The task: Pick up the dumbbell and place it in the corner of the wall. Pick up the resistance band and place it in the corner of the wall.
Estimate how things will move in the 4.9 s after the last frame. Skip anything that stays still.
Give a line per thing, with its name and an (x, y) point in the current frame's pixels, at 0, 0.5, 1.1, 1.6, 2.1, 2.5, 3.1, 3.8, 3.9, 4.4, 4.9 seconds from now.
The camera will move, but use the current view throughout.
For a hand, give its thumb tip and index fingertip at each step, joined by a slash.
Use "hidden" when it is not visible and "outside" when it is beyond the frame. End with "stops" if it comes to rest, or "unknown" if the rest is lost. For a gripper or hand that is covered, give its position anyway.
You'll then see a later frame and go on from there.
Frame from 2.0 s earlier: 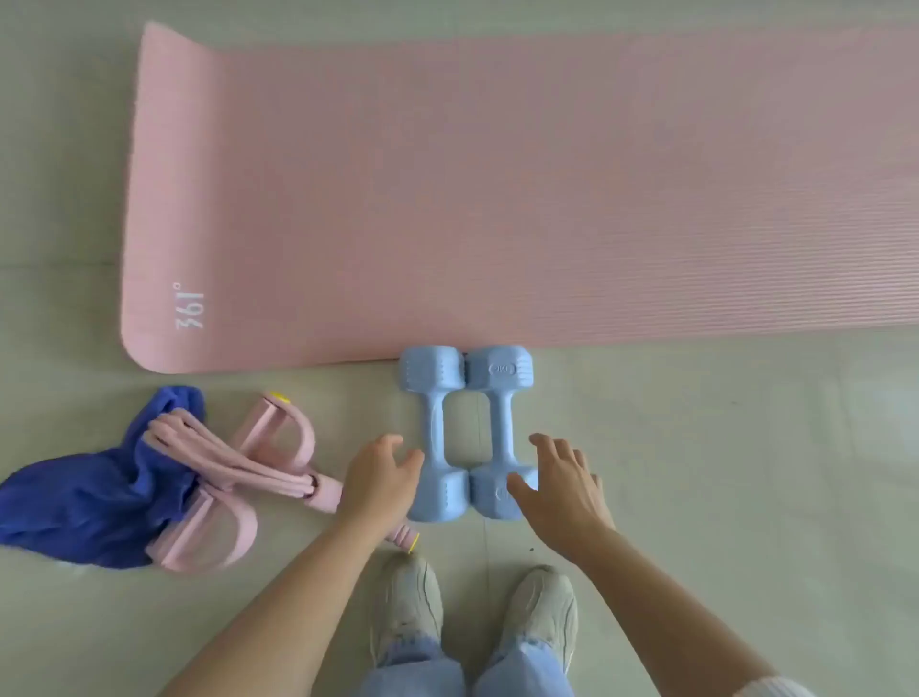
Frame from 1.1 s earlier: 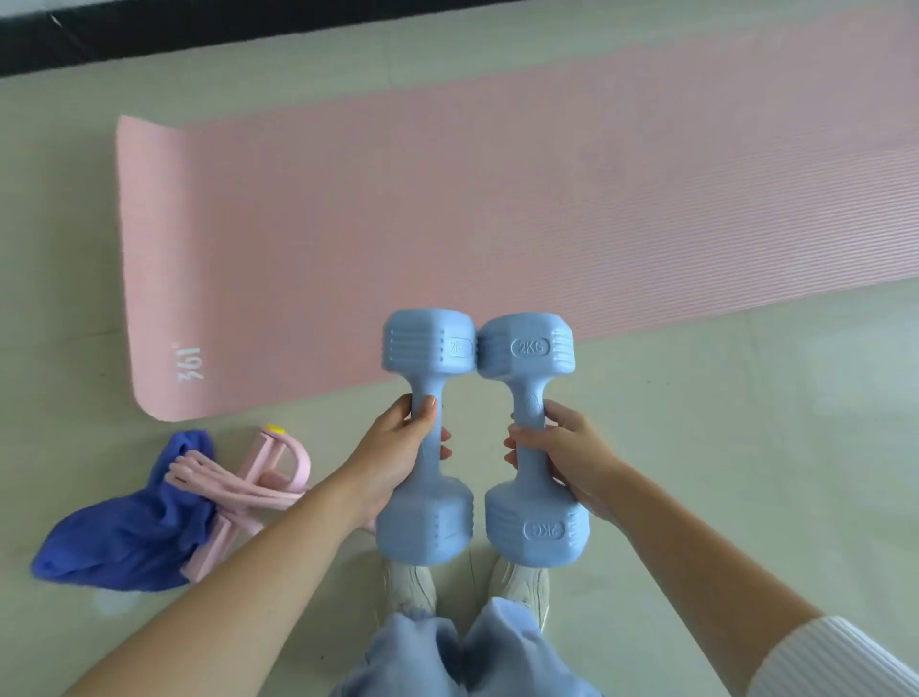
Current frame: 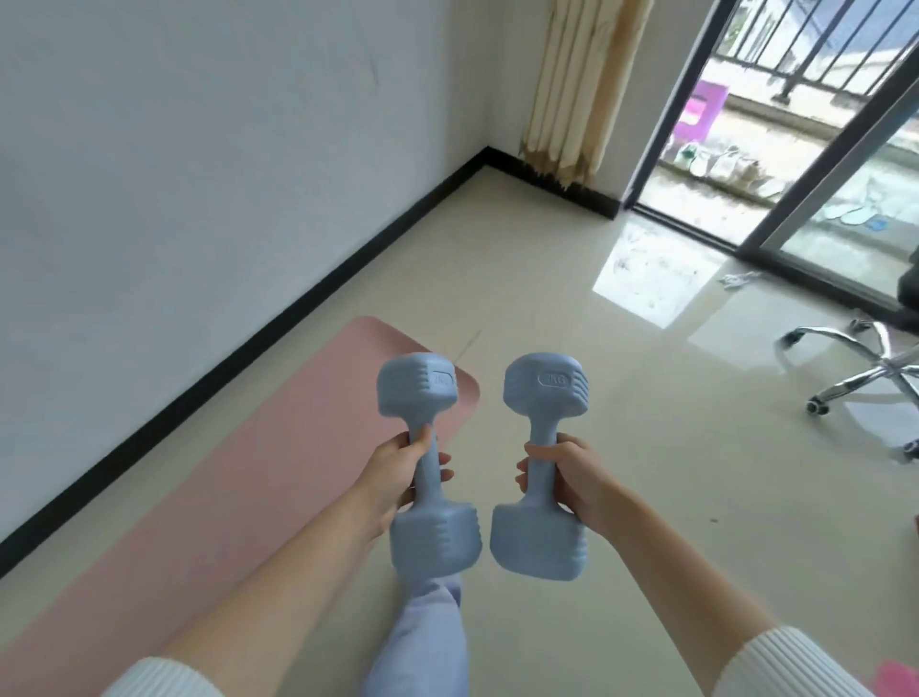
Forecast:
light blue dumbbell: (425, 463) (565, 202) (617, 104) (585, 160) (573, 213) stops
light blue dumbbell: (541, 463) (637, 221) (666, 117) (620, 172) (595, 220) stops
left hand: (431, 426)/(440, 442) (577, 176)/(575, 196) (625, 87)/(623, 103) (591, 153)/(590, 160) (579, 207)/(577, 213) (577, 204)/(577, 210) (577, 207)/(579, 210) (571, 195)/(569, 195) (572, 182)/(571, 183) (583, 115)/(576, 119) (589, 141)/(571, 146)
right hand: (525, 456)/(526, 454) (625, 215)/(625, 219) (659, 112)/(656, 119) (616, 169)/(616, 173) (592, 217)/(591, 219) (588, 217)/(587, 219) (590, 216)/(588, 220) (592, 203)/(596, 206) (593, 188)/(595, 193) (605, 114)/(605, 121) (609, 134)/(593, 135)

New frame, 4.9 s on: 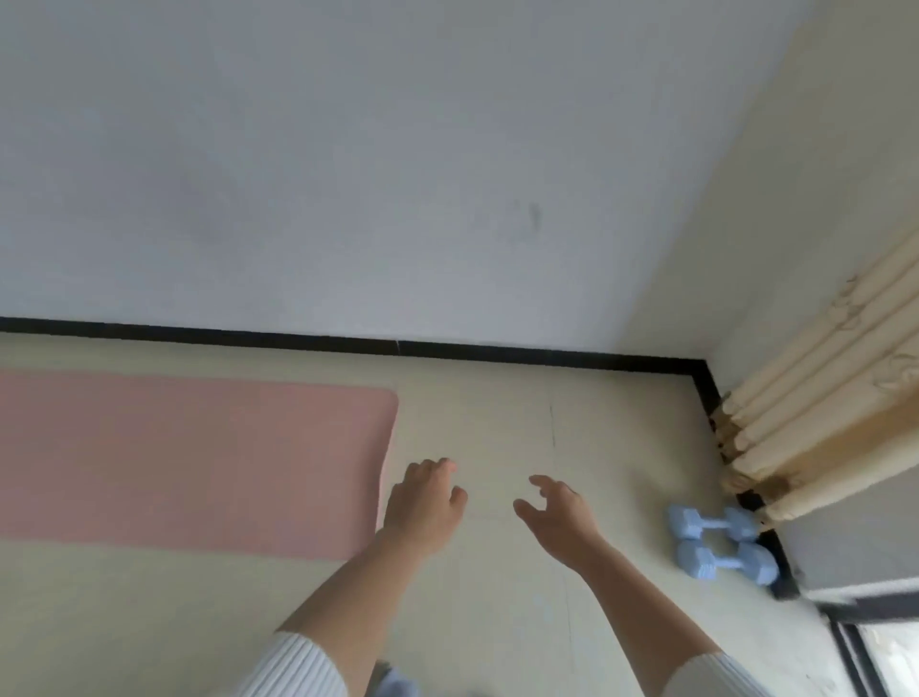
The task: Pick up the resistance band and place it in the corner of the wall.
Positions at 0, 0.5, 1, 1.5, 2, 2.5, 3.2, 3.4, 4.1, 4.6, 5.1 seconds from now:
left hand: (455, 480)/(453, 459) outside outside outside outside outside outside outside outside outside outside
right hand: (517, 500)/(531, 477) (40, 548)/(85, 503) outside outside outside outside outside outside outside outside outside

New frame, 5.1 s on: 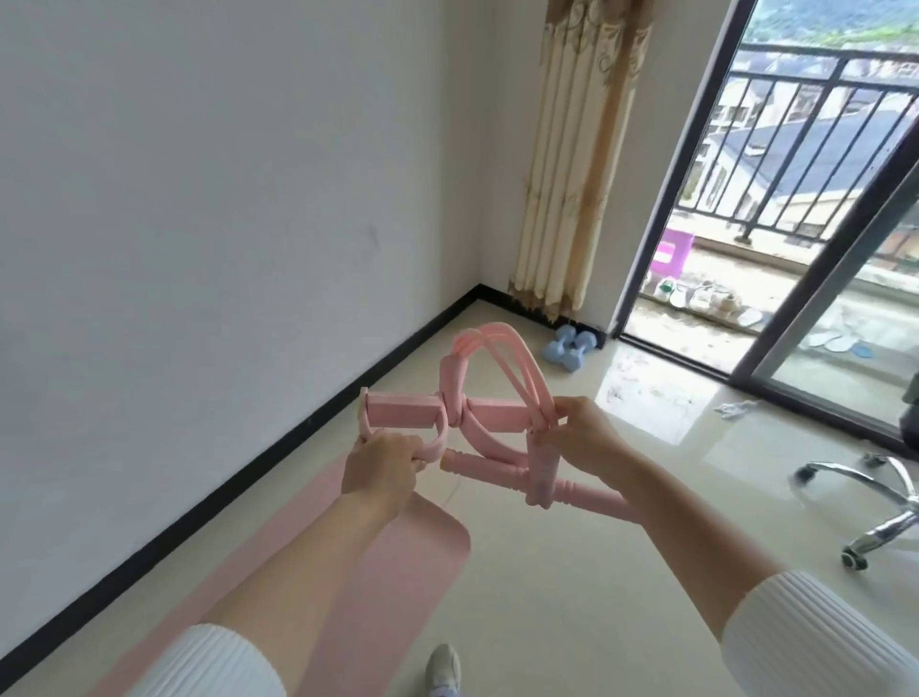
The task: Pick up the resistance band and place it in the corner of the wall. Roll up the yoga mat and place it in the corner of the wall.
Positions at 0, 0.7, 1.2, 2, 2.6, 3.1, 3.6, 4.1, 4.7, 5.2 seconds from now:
pink pedal resistance band: (485, 427) (555, 259) (559, 226) (524, 300) (526, 324) stops
left hand: (414, 452)/(418, 469) (521, 265)/(523, 271) (537, 228)/(537, 232) (506, 299)/(509, 302) (509, 327)/(513, 325) (513, 332)/(516, 326) (509, 308)/(510, 304) (505, 264)/(503, 262) (513, 305)/(502, 302) (472, 410)/(457, 400)
right hand: (538, 439)/(528, 429) (591, 254)/(584, 253) (583, 220)/(581, 219) (532, 299)/(533, 298) (523, 322)/(527, 322) (522, 326)/(526, 327) (523, 305)/(527, 308) (522, 257)/(526, 258) (543, 295)/(540, 291) (514, 385)/(506, 374)

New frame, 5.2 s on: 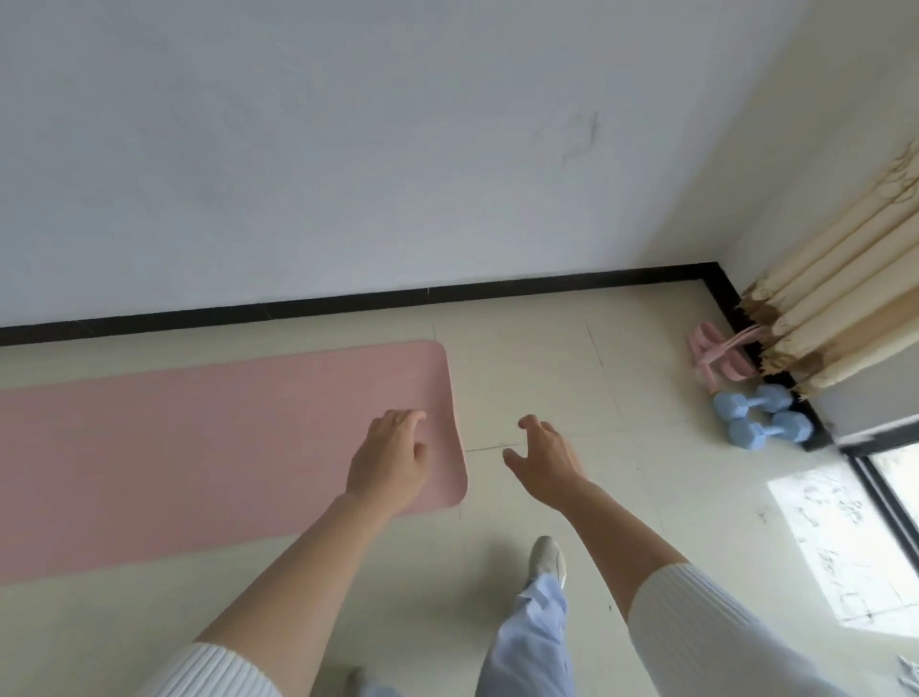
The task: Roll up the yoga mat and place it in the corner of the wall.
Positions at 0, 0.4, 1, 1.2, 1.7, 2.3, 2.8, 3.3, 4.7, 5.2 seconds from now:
pink yoga mat: (215, 457) (215, 457) (215, 457) (215, 457) (215, 457) (376, 436) (379, 439) (410, 439) (379, 426) (359, 426)
left hand: (414, 438)/(420, 408) (303, 456)/(309, 430) (313, 444)/(319, 431) (336, 451)/(338, 440) (373, 445)/(376, 423) (379, 438)/(385, 428) (382, 405)/(384, 392) (393, 415)/(391, 405) (337, 413)/(333, 413) (302, 427)/(303, 410)
right hand: (508, 445)/(522, 421) (386, 487)/(405, 465) (372, 458)/(389, 446) (376, 467)/(391, 456) (409, 455)/(421, 443) (439, 425)/(436, 433) (387, 430)/(409, 419) (395, 443)/(405, 418) (336, 440)/(344, 434) (325, 439)/(336, 422)

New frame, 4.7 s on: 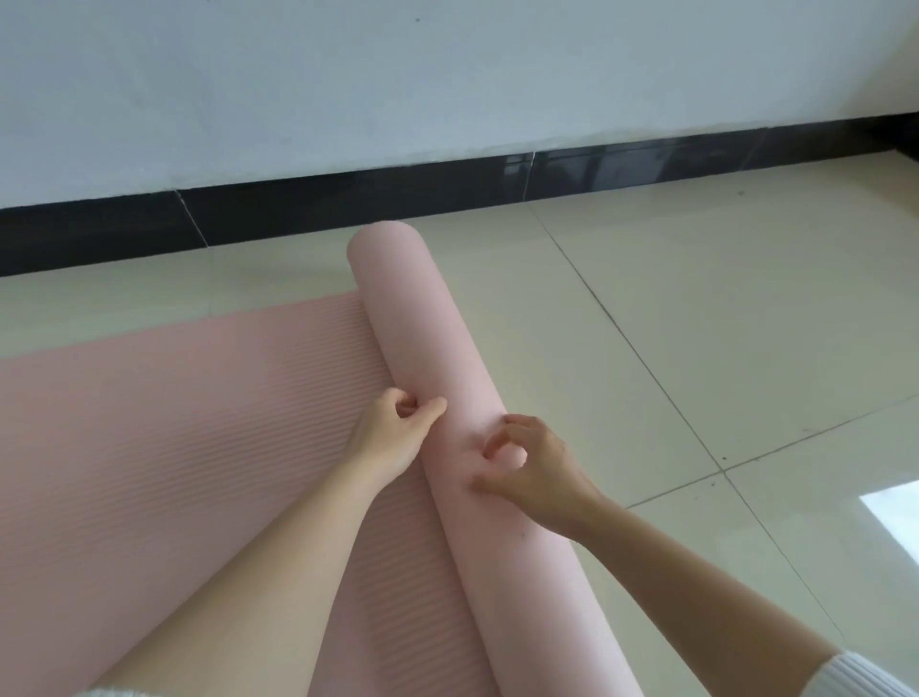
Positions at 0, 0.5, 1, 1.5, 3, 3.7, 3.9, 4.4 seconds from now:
pink yoga mat: (462, 446) (381, 474) (299, 534) (176, 558) outside outside outside (127, 627)
left hand: (443, 400)/(424, 404) (345, 457)/(342, 404) (257, 513)/(245, 453) (151, 546)/(185, 443) outside outside (20, 610)/(34, 549) (215, 545)/(221, 504)
right hand: (469, 475)/(481, 455) (431, 480)/(443, 427) (325, 483)/(298, 459) (235, 495)/(247, 491) outside outside/(10, 554) (90, 527)/(164, 506) (306, 486)/(321, 485)

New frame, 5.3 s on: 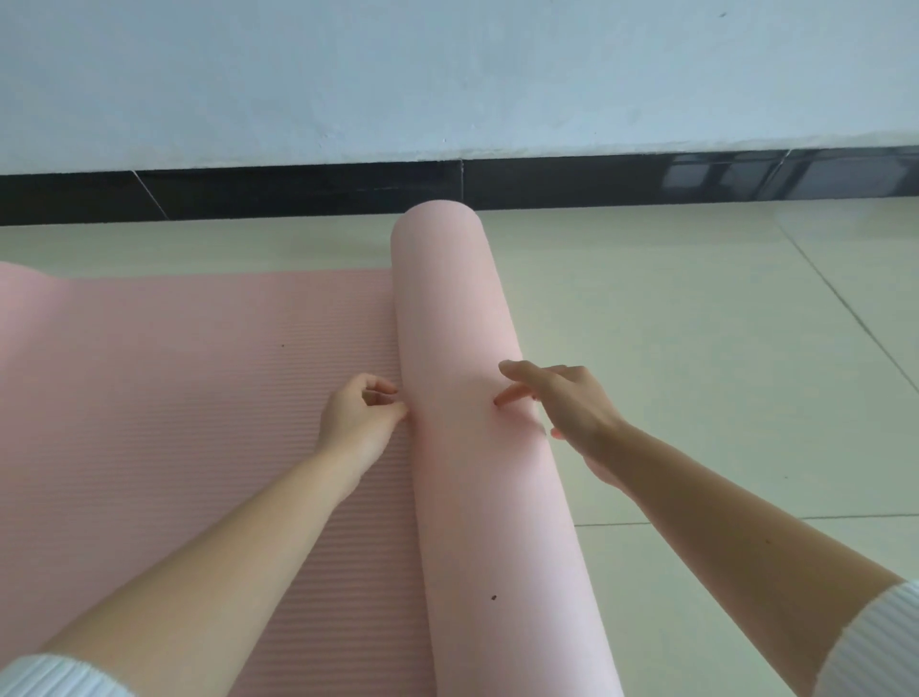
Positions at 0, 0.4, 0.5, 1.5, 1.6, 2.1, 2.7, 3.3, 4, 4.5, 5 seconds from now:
pink yoga mat: (477, 431) (400, 438) (389, 439) (236, 455) (227, 458) (212, 459) (437, 433) (535, 431) (542, 413) (477, 420) (380, 427)
left hand: (409, 406)/(400, 394) (380, 400)/(344, 392) (362, 404)/(330, 391) (186, 413)/(203, 378) (180, 415)/(191, 388) (172, 427)/(160, 390) (411, 420)/(395, 361) (497, 392)/(474, 395) (522, 361)/(483, 335) (406, 396)/(414, 377) (344, 396)/(334, 357)
right hand: (504, 364)/(495, 405) (441, 348)/(449, 359) (422, 365)/(425, 381) (278, 403)/(274, 405) (281, 394)/(271, 393) (279, 445)/(282, 443) (502, 422)/(480, 432) (580, 385)/(572, 381) (590, 384)/(584, 381) (545, 374)/(537, 390) (426, 329)/(414, 353)

